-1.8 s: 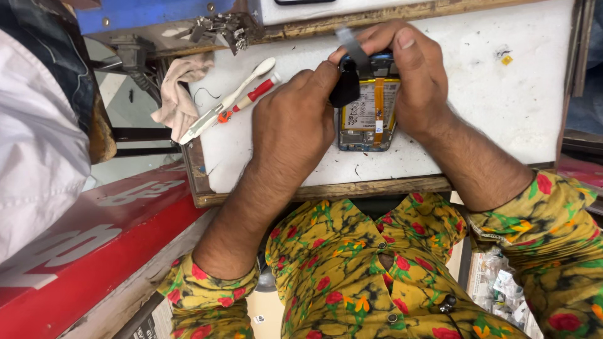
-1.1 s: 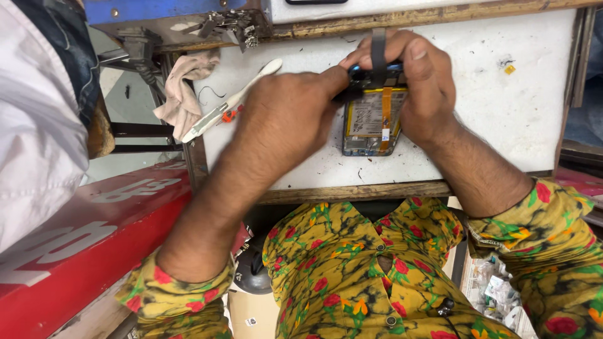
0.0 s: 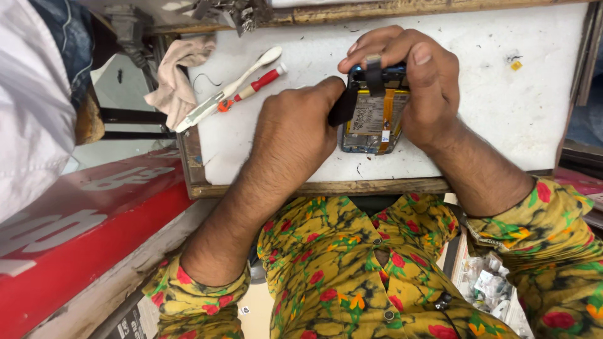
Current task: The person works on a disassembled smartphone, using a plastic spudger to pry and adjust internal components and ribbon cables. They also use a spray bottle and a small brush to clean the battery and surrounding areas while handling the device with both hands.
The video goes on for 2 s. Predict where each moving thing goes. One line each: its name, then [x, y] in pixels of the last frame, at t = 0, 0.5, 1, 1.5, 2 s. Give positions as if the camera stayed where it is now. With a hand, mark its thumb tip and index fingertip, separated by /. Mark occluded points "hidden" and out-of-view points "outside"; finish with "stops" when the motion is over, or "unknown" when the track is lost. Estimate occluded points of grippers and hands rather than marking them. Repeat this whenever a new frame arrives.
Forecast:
black Super X card: [343, 106] [344, 103] [347, 117] [337, 117] [328, 116]
left hand: [333, 115]/[336, 105] [337, 107]/[339, 91] [331, 119]/[336, 106] [351, 115]/[337, 108] [335, 118]/[326, 111]

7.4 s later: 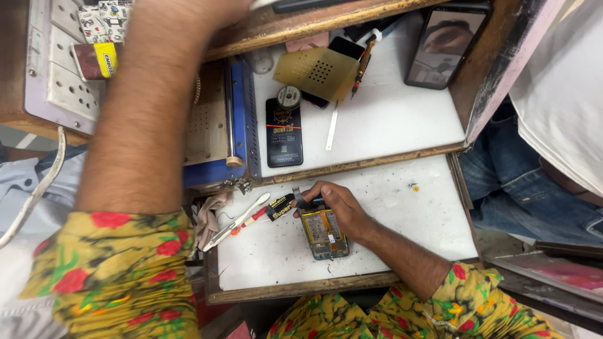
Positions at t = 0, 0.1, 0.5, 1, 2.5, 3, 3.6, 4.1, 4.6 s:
worn dark gray pry card: hidden hidden hidden hidden hidden [290, 266] [310, 223] [313, 222] [295, 225]
right hand: [326, 189]/[307, 204] [325, 190]/[306, 204] [328, 185]/[308, 200] [328, 189]/[306, 204] [330, 191]/[314, 203] [336, 195]/[319, 201] [335, 197]/[319, 203] [335, 197]/[316, 202] [337, 203]/[318, 205]

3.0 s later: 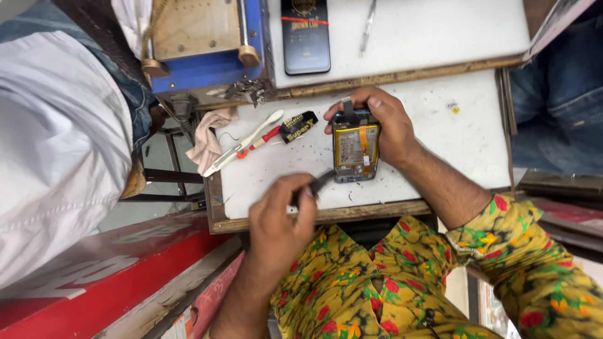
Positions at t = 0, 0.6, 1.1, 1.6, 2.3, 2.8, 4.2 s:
opened smartphone with exposed battery: [355, 146] [357, 147] [353, 149] [351, 152] [350, 154] [348, 156] [349, 160]
worn dark gray pry card: [316, 185] [340, 134] [341, 133] [316, 137] [331, 136] [324, 147] [319, 164]
left hand: [315, 193]/[315, 182] [321, 145]/[335, 132] [319, 137]/[334, 127] [322, 139]/[314, 131] [332, 146]/[326, 139] [329, 152]/[324, 146] [326, 160]/[318, 159]
right hand: [373, 100]/[347, 108] [373, 101]/[346, 111] [372, 101]/[342, 109] [377, 109]/[346, 112] [378, 110]/[367, 109] [372, 111]/[361, 113] [370, 120]/[367, 120]

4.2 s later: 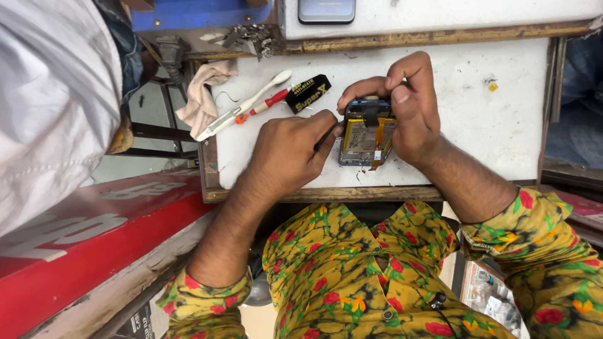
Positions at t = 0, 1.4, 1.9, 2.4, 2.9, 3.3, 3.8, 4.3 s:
opened smartphone with exposed battery: [367, 134] [377, 121] [374, 121] [371, 123] [371, 121] [373, 119] stops
worn dark gray pry card: [330, 135] [335, 132] [334, 136] [335, 135] [333, 138] [331, 137] [332, 138] [342, 129]
left hand: [339, 131]/[329, 129] [350, 122]/[340, 118] [348, 128]/[337, 126] [332, 141]/[332, 126] [347, 122]/[337, 123] [344, 126]/[332, 125] [338, 139]/[326, 134] [351, 123]/[339, 120]
right hand: [402, 88]/[395, 88] [430, 82]/[374, 97] [420, 73]/[369, 98] [416, 70]/[369, 99] [416, 73]/[371, 96] [411, 69]/[365, 92] [415, 66]/[370, 91] [414, 73]/[371, 96]

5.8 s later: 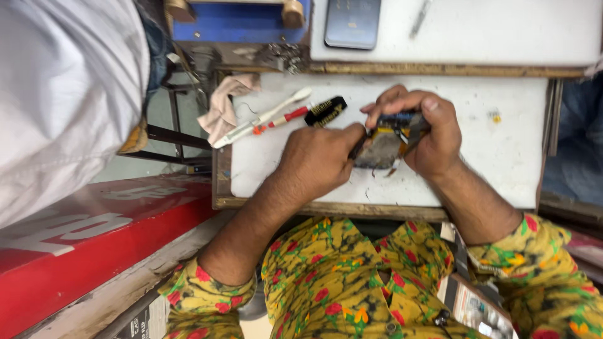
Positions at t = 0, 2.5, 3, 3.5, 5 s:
opened smartphone with exposed battery: [388, 139] [398, 117] [397, 136] [400, 139] [401, 142]
worn dark gray pry card: [359, 144] [369, 85] [361, 106] [365, 110] [366, 112]
clear spray bottle: hidden hidden [311, 159] [320, 179] [321, 146]
left hand: [355, 151]/[351, 144] outside [317, 175]/[311, 127] [340, 184]/[320, 124] [340, 151]/[326, 115]
right hand: [431, 98]/[387, 117] [442, 58]/[414, 55] [431, 64]/[405, 68] [433, 69]/[409, 73] [431, 72]/[407, 80]

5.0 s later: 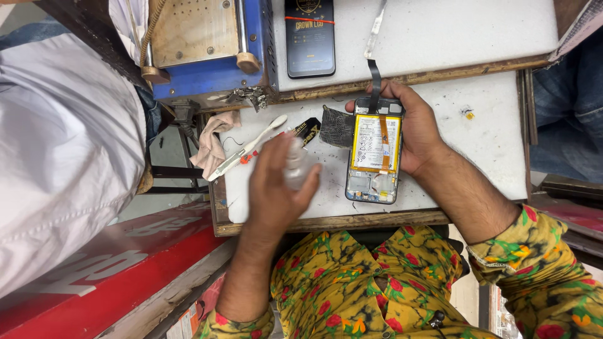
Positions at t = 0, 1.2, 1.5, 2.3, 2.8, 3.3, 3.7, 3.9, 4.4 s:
opened smartphone with exposed battery: [375, 151] [363, 163] [363, 165] [369, 165] [371, 168] [370, 167] [369, 165] stops
worn dark gray pry card: [337, 127] [333, 149] [335, 155] [340, 155] [342, 162] [344, 162] hidden hidden hidden
clear spray bottle: [296, 166] [243, 175] stops
left hand: [316, 168]/[289, 140] [332, 145]/[329, 138] [333, 147]/[330, 141] [339, 151]/[335, 148] [336, 157]/[331, 151] [338, 157]/[335, 146] [340, 155]/[333, 154] [343, 150]/[336, 149] [343, 151]/[339, 149]
right hand: [391, 81]/[370, 92] [376, 95]/[356, 117] [374, 99]/[362, 120] [371, 101]/[359, 122] [367, 104]/[360, 127] [372, 104]/[365, 126] [369, 108]/[359, 128] [376, 103]/[362, 122] [380, 108]/[363, 126]

